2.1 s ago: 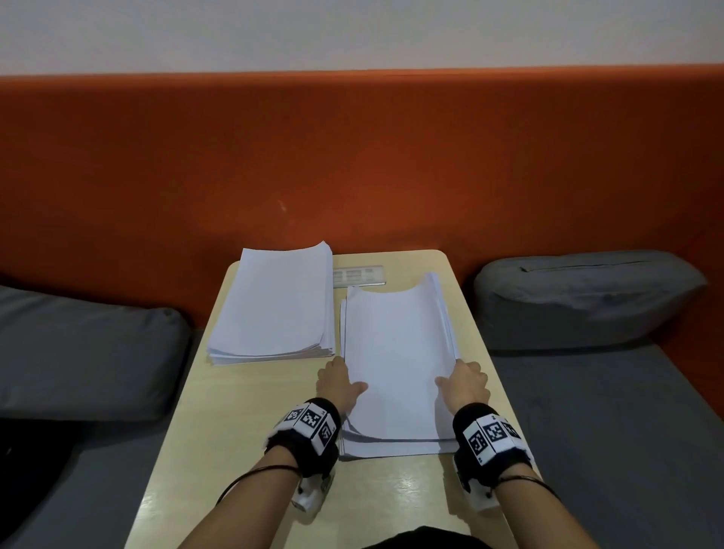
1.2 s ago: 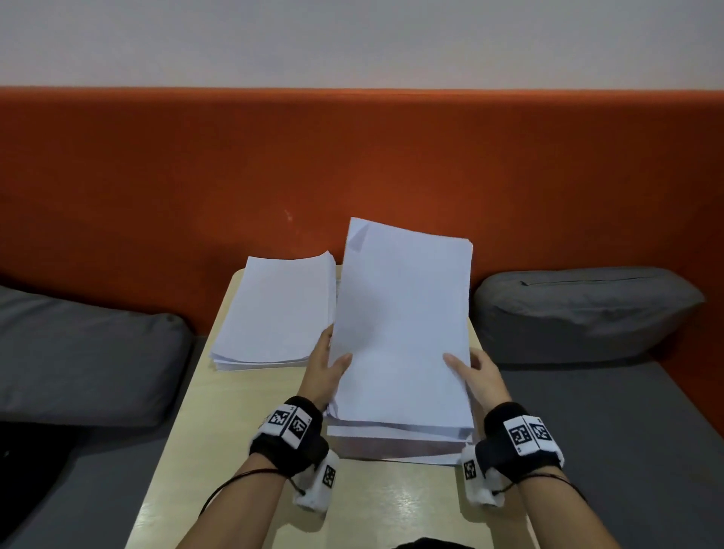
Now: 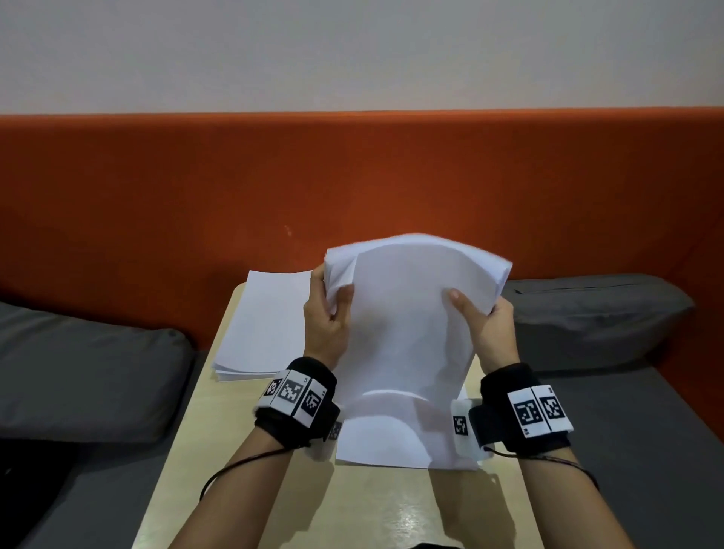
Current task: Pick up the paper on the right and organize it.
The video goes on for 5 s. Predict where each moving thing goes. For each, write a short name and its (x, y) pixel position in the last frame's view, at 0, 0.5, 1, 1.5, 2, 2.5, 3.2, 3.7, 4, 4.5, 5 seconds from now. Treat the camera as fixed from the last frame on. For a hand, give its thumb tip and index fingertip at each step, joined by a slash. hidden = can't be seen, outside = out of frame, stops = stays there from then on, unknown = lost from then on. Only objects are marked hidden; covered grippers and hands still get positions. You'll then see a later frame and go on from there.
stack of white paper: (407, 326) (404, 332) (399, 384) (399, 387) (386, 384) (403, 384) (408, 385) (414, 382) stops
left hand: (349, 279)/(339, 263) (355, 365)/(348, 345) (360, 398)/(336, 381) (354, 400)/(330, 383) (352, 403)/(333, 387) (358, 394)/(344, 371) (360, 403)/(353, 366) (366, 403)/(368, 355) (363, 400)/(360, 358) stops
right hand: (449, 292)/(453, 288) (427, 380)/(428, 381) (434, 405)/(441, 394) (435, 400)/(453, 394) (434, 397)/(430, 373) (438, 404)/(453, 387) (440, 403)/(458, 385) stops

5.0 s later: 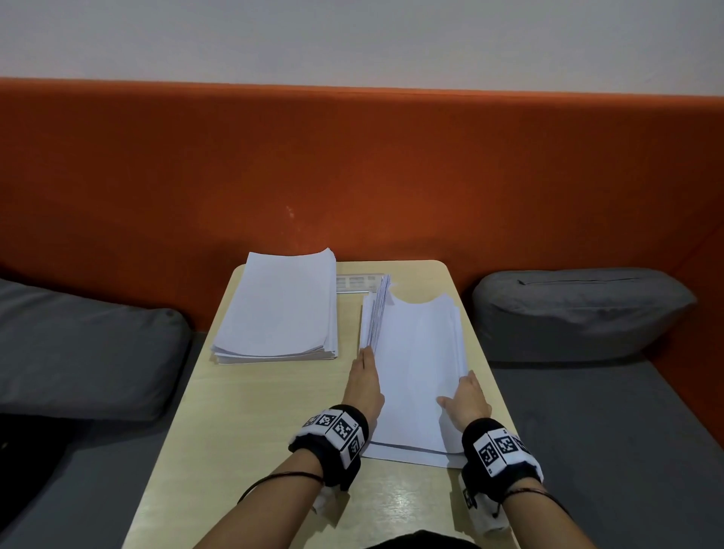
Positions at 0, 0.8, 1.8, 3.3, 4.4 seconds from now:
stack of white paper: (416, 374) (408, 373) (407, 371) (416, 305) (403, 379)
left hand: (367, 391)/(363, 344) (363, 390)/(353, 348) (360, 389)/(353, 353) (373, 291)/(365, 282) (367, 382)/(349, 359)
right hand: (441, 393)/(461, 374) (441, 391)/(460, 379) (440, 383)/(456, 370) (450, 308)/(458, 291) (443, 378)/(450, 384)

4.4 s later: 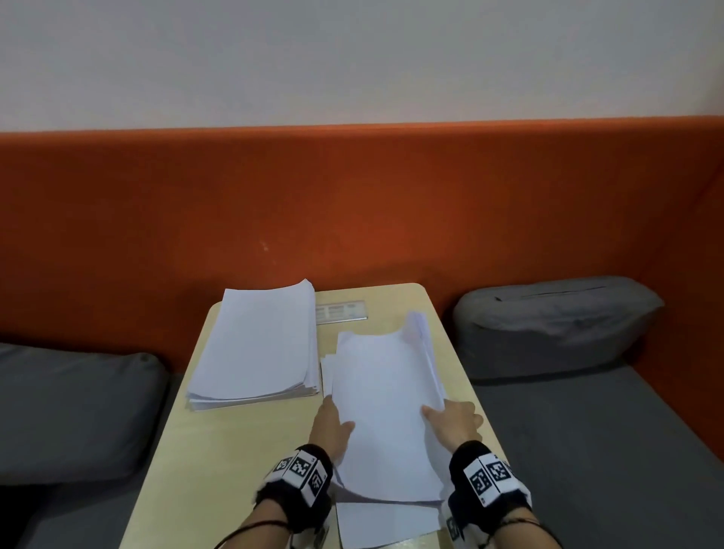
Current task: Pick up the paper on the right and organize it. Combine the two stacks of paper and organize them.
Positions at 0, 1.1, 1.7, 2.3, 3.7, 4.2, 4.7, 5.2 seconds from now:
stack of white paper: (387, 410) (382, 327) (393, 353) (389, 362) (382, 344) (291, 264) (255, 341) (264, 342)
stack of white paper: (259, 344) (259, 344) (259, 344) (259, 344) (259, 344) (259, 344) (259, 344) (237, 332)
left hand: (350, 417)/(331, 394) (344, 351)/(338, 337) (352, 343)/(346, 334) (324, 301)/(329, 307) (337, 415)/(332, 403) (239, 330)/(229, 312) (212, 384)/(194, 368) (226, 375)/(211, 357)
right hand: (427, 405)/(435, 411) (428, 352)/(429, 330) (428, 355)/(439, 340) (434, 342)/(427, 319) (404, 406)/(411, 399) (330, 314)/(336, 302) (294, 362)/(318, 356) (285, 354)/(311, 362)

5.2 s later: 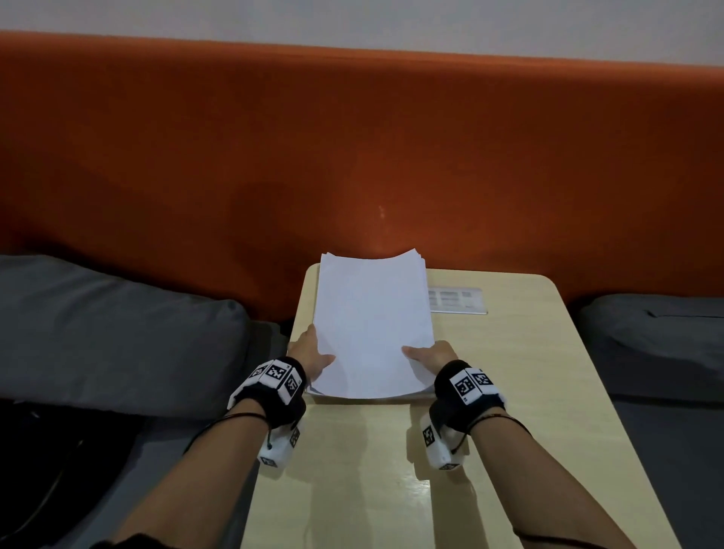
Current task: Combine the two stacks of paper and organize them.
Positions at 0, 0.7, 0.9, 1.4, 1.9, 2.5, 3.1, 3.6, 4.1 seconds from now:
stack of white paper: (372, 325) (384, 340) (401, 355) (414, 334) (427, 360) (427, 396) (453, 375) (449, 401) (444, 396)
stack of white paper: (372, 333) (387, 357) (407, 381) (426, 372) (452, 438) outside (533, 542) outside outside
left hand: (330, 356)/(312, 330) (338, 354)/(313, 358) (354, 344)/(344, 365) (359, 349)/(351, 317) (367, 315)/(349, 301) (371, 332)/(366, 296) (406, 300)/(399, 290) (366, 293)/(364, 285) (364, 301)/(348, 269)
right hand: (399, 346)/(420, 355) (419, 371)/(427, 375) (443, 395)/(437, 401) (452, 392)/(460, 366) (465, 360)/(490, 334) (494, 384)/(481, 336) (511, 325)/(519, 322) (564, 325)/(538, 338) (586, 342)/(532, 309)

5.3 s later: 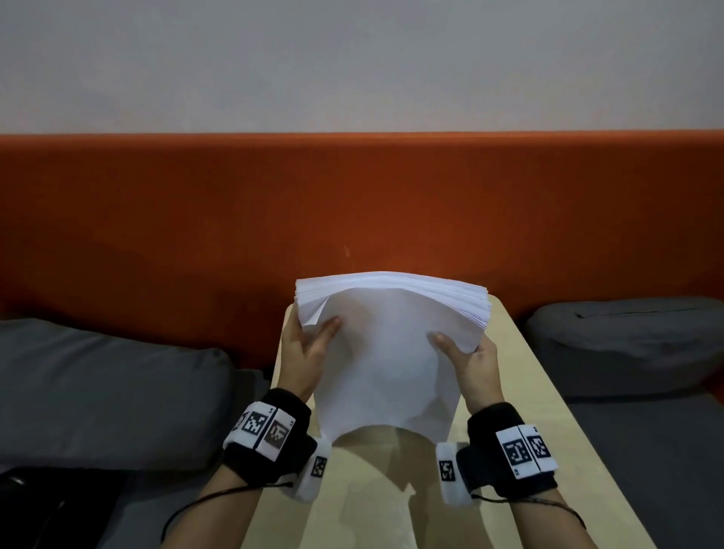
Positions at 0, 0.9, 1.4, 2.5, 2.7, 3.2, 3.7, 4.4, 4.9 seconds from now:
stack of white paper: (388, 357) (390, 364) (378, 371) (426, 357) (419, 347) (407, 378) stops
stack of white paper: (388, 357) (390, 364) (378, 371) (426, 357) (419, 347) (407, 378) stops
left hand: (340, 320)/(327, 298) (329, 283)/(328, 282) (333, 307)/(320, 303) (346, 323)/(342, 323) (343, 330)/(337, 321) (345, 369)/(341, 351) (337, 359)/(331, 338) (315, 323)/(321, 328) (315, 342)/(308, 324)
right hand: (430, 336)/(438, 323) (451, 298)/(443, 291) (345, 324)/(362, 263) (504, 327)/(505, 316) (496, 342)/(496, 332) (471, 372)/(475, 355) (467, 357)/(470, 339) (487, 334)/(482, 332) (490, 335)/(479, 332)

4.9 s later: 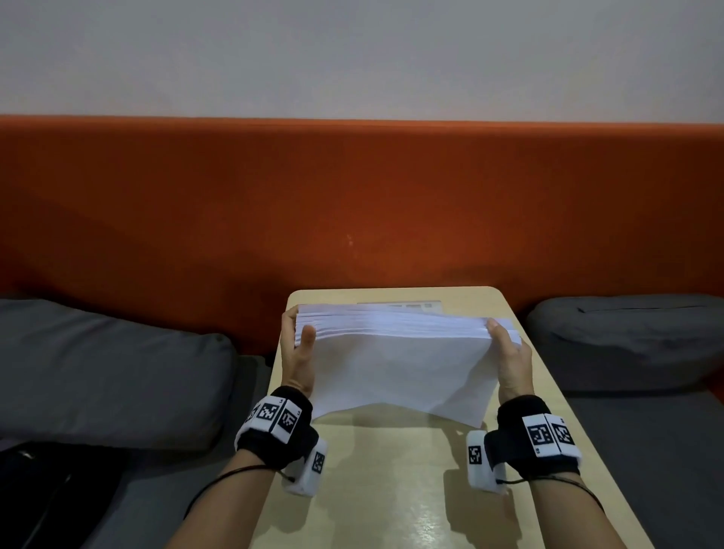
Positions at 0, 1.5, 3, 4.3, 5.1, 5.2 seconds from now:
stack of white paper: (405, 363) (395, 365) (395, 347) (392, 343) stops
stack of white paper: (405, 363) (395, 365) (395, 347) (392, 343) stops
left hand: (316, 325)/(310, 308) (333, 334)/(327, 321) (326, 288)/(329, 286) (355, 351)/(342, 330) (350, 345)/(347, 329) (348, 334)/(346, 319)
right hand: (490, 324)/(479, 320) (454, 342)/(469, 315) (439, 320)/(443, 298) (419, 344)/(429, 331) (418, 342)/(430, 327) (421, 337)/(429, 322)

